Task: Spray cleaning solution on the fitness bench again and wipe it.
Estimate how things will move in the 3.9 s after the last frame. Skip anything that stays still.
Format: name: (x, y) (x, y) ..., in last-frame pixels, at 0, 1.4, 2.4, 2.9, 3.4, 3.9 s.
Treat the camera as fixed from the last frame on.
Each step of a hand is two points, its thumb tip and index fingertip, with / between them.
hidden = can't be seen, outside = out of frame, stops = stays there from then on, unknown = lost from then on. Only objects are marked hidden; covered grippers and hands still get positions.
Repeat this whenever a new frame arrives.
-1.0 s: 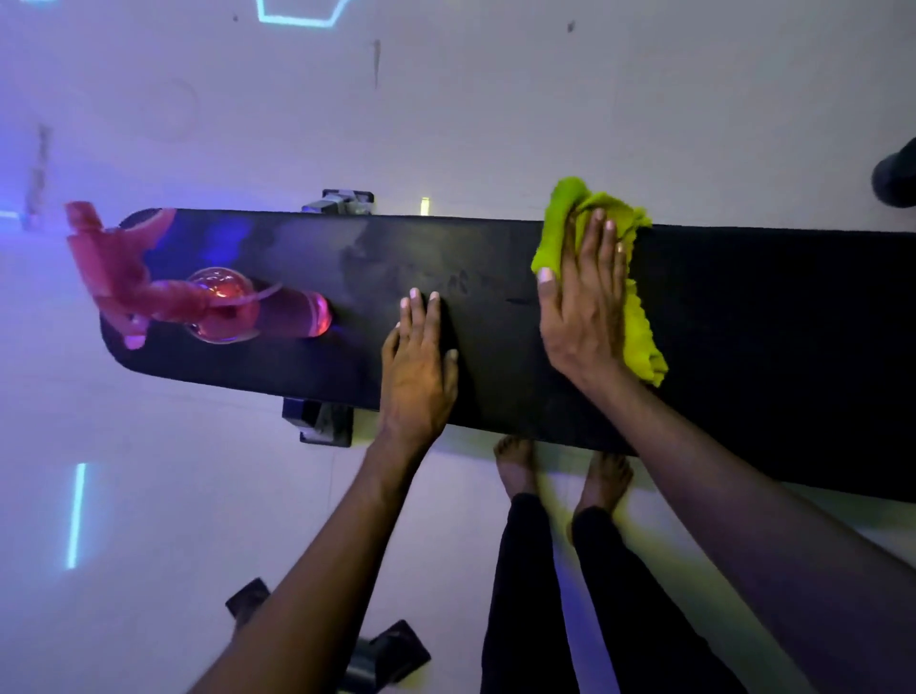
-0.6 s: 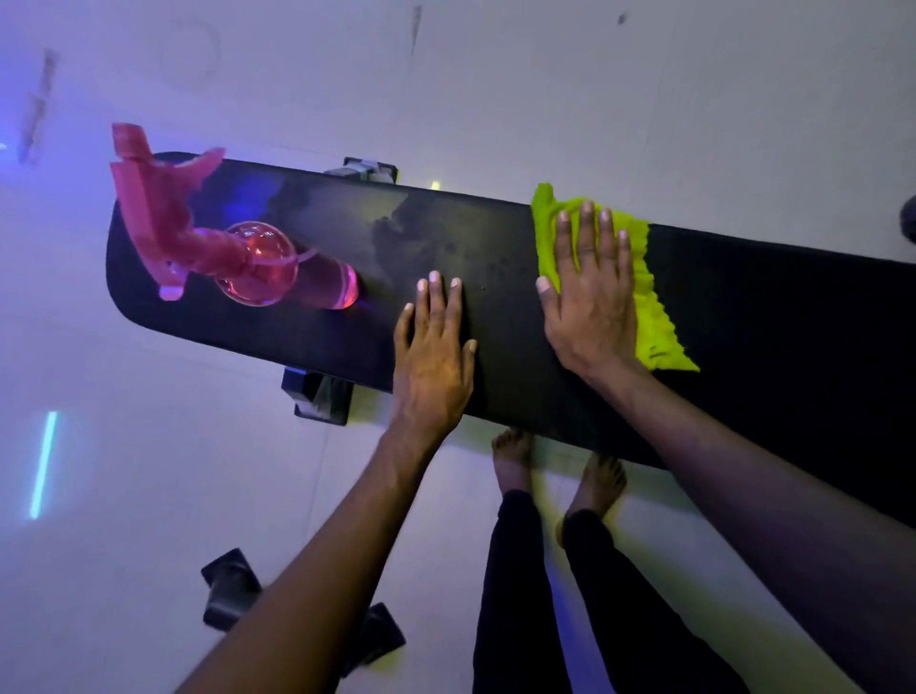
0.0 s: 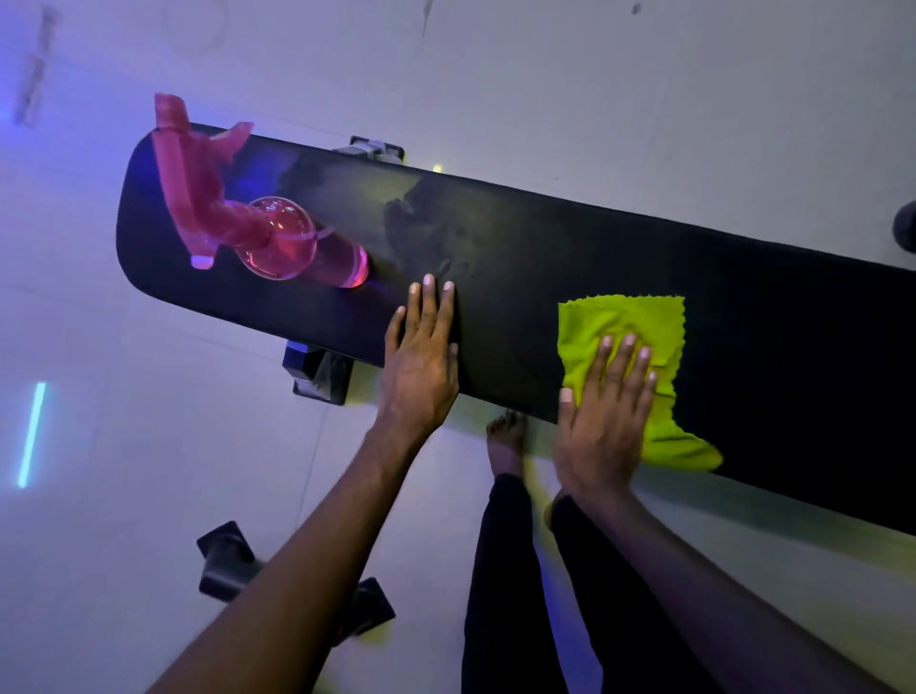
yellow-green towel: (627, 375) (465, 319) (526, 343) (582, 333) (606, 350) (613, 328)
left hand: (446, 339)/(438, 282) (389, 365)/(359, 307) (529, 378)/(525, 395) (517, 341)/(520, 308) (575, 346)/(549, 300) (590, 293)/(559, 243)
right hand: (568, 386)/(612, 342) (442, 381)/(426, 326) (559, 353)/(574, 351) (626, 277)/(619, 304) (624, 341)/(631, 279) (654, 335)/(669, 325)

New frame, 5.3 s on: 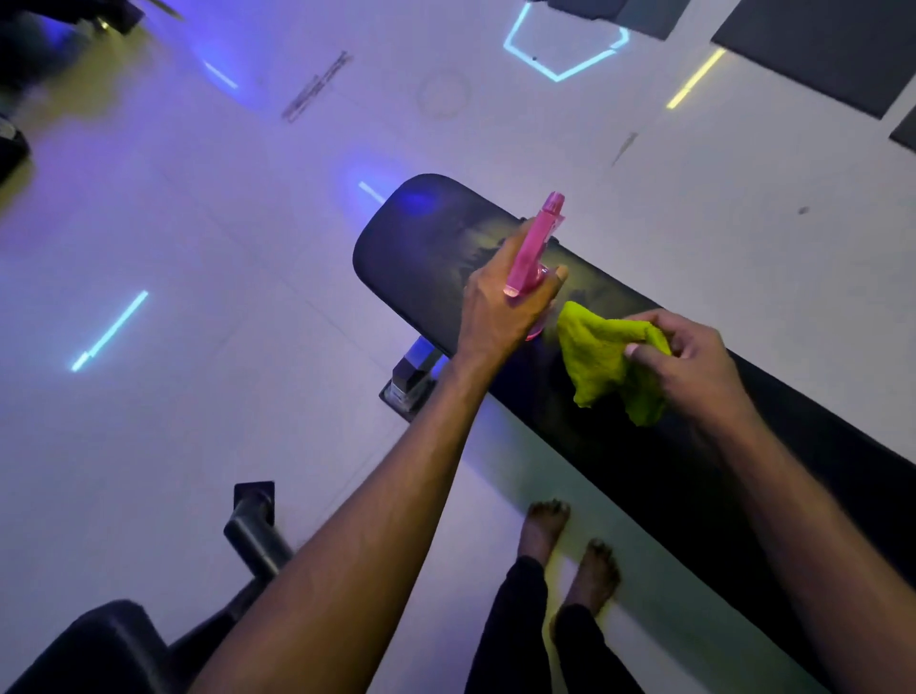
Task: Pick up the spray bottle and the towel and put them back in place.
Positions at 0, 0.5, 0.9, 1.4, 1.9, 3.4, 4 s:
pink spray bottle: (531, 276) (596, 287) hidden hidden hidden outside outside
yellow-green towel: (611, 359) (773, 344) hidden hidden hidden outside outside
left hand: (555, 272)/(533, 223) (619, 273)/(616, 194) unknown
right hand: (625, 348)/(614, 330) (800, 331)/(793, 308) unknown

